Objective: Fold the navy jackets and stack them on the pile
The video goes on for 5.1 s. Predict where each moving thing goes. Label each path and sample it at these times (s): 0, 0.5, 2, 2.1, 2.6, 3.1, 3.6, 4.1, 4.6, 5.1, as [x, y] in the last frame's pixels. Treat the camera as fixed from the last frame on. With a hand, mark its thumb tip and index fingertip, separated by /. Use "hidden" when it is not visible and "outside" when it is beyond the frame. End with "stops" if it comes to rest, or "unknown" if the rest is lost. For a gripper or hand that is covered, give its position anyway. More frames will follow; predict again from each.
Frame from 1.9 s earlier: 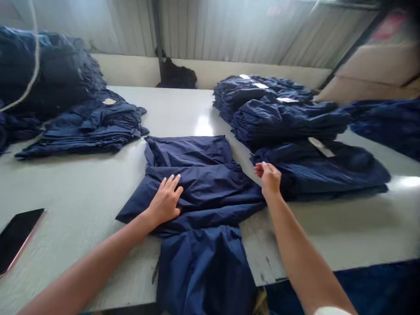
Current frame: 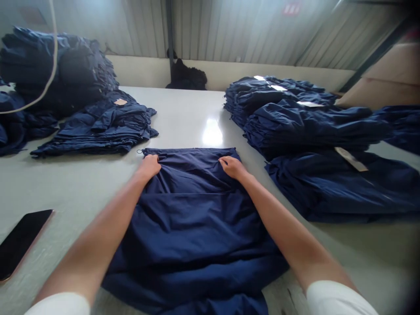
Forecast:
navy hooded jacket: [194, 223] [196, 214] [192, 199] [192, 197] [191, 196] [191, 199] [192, 197] [190, 182] [191, 180] [190, 176]
left hand: [159, 161]/[158, 159] [164, 157]/[158, 154] [172, 172]/[167, 161] [172, 166]/[168, 154] [176, 189]/[172, 169] [171, 187]/[170, 186] outside [166, 157]/[165, 157] [188, 197]/[186, 193] [167, 181]/[177, 182]
right hand: [222, 161]/[220, 160] [227, 158]/[229, 154] [213, 173]/[219, 163] [216, 163]/[220, 156] [211, 183]/[214, 168] [221, 184]/[221, 182] outside [216, 171]/[212, 177] [219, 184]/[219, 182] [226, 170]/[220, 169]

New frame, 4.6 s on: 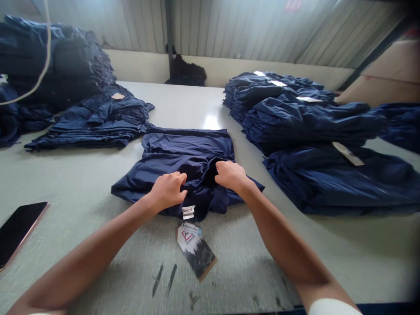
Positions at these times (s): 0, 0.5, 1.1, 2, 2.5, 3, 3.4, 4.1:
left hand: [186, 190]/[184, 185] [164, 173]/[175, 175] [162, 169]/[178, 167] [163, 161]/[174, 162] [183, 173]/[184, 169] unknown
right hand: [217, 177]/[217, 175] [224, 163]/[218, 163] [220, 162]/[214, 148] [194, 172]/[191, 174] [201, 174]/[197, 172] [202, 181]/[201, 176] [203, 173]/[204, 170] [229, 183]/[224, 183]

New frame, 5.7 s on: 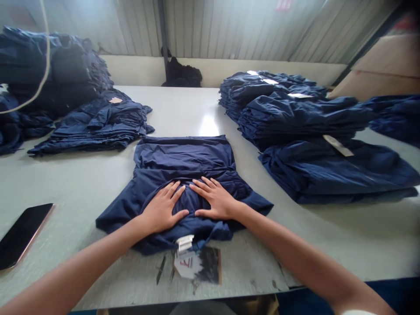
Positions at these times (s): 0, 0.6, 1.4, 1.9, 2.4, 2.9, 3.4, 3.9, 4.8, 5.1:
navy hooded jacket: [185, 192] [185, 211] [183, 190] [180, 181] [181, 192] [181, 197] [178, 195] [185, 256] [192, 215] [190, 215]
bunch of paper hang tags: [198, 264] [198, 264] [198, 264] [198, 264] [198, 264] [198, 264] [198, 264] [186, 260] [190, 185] [191, 187]
left hand: [187, 212]/[186, 188] [144, 152]/[140, 153] unknown
right hand: [195, 216]/[190, 186] [217, 154]/[219, 154] [222, 128]/[225, 129] [250, 137]/[251, 132] [263, 199]/[259, 199] [236, 222]/[234, 211] [243, 215]/[228, 201] [269, 202]/[270, 212] [196, 176]/[203, 180] [187, 187]/[198, 188]

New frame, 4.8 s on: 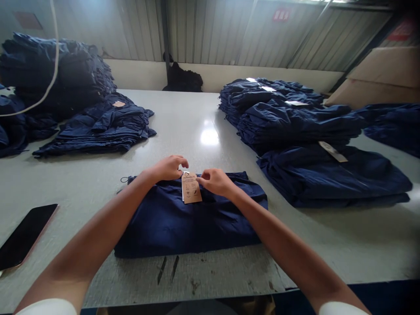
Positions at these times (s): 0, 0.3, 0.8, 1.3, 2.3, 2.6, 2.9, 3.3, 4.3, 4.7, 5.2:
bunch of paper hang tags: [191, 188] [192, 189] [196, 171] [194, 181] [196, 172] [197, 171] [200, 167] [181, 193] [186, 196] stops
right hand: [197, 179]/[203, 184] [188, 190]/[198, 190] [200, 171]/[202, 168] [195, 181]/[194, 176] [195, 177]/[194, 171] [196, 176]/[197, 171] [200, 171]/[201, 167] [184, 207]/[178, 195] [180, 215]/[176, 200] [182, 214]/[176, 194] [187, 215]/[178, 196]

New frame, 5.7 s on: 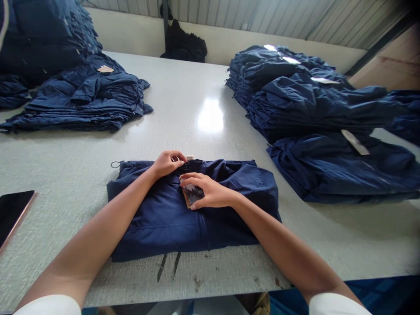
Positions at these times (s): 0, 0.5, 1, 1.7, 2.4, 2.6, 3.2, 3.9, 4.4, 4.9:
navy hooded jacket: [194, 209] [194, 209] [194, 209] [194, 209] [194, 212] [196, 210] [199, 206] stops
bunch of paper hang tags: [192, 192] [196, 184] [195, 189] [195, 190] [196, 181] stops
left hand: [184, 163]/[186, 163] [185, 163]/[187, 163] [186, 162]/[187, 160] [185, 166]/[191, 168] [154, 159]/[153, 160] [150, 172]/[149, 172] [153, 159]/[150, 162] [126, 168]/[123, 173] [121, 167]/[122, 170] [212, 157]/[212, 158]
right hand: [190, 209]/[179, 187] [203, 164]/[190, 167] [198, 170]/[186, 184] [197, 170]/[187, 185] [230, 166]/[229, 169] [245, 168]/[244, 166] [251, 166]/[252, 168] [164, 159]/[167, 160] [170, 145]/[173, 145] [258, 164]/[260, 170]

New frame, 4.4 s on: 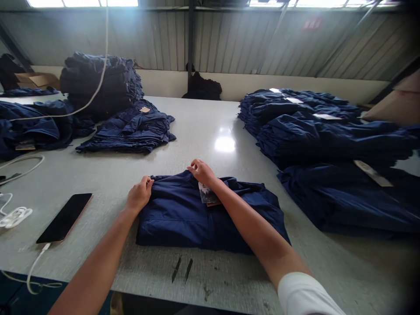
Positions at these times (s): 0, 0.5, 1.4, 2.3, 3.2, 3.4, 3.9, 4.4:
navy hooded jacket: [210, 214] [210, 216] [204, 218] stops
left hand: [152, 181]/[152, 183] [222, 178]/[222, 178] [234, 174]/[231, 175] [236, 179]/[235, 179] [234, 180]/[234, 183] [233, 186]/[233, 185] [233, 178]/[234, 177] [241, 176]/[238, 175]
right hand: [189, 166]/[191, 166] [263, 187]/[266, 193] [278, 192]/[280, 195] [277, 189]/[276, 194] [277, 190]/[276, 195] [276, 190]/[275, 195] [277, 190]/[275, 195] [277, 193]/[275, 194]

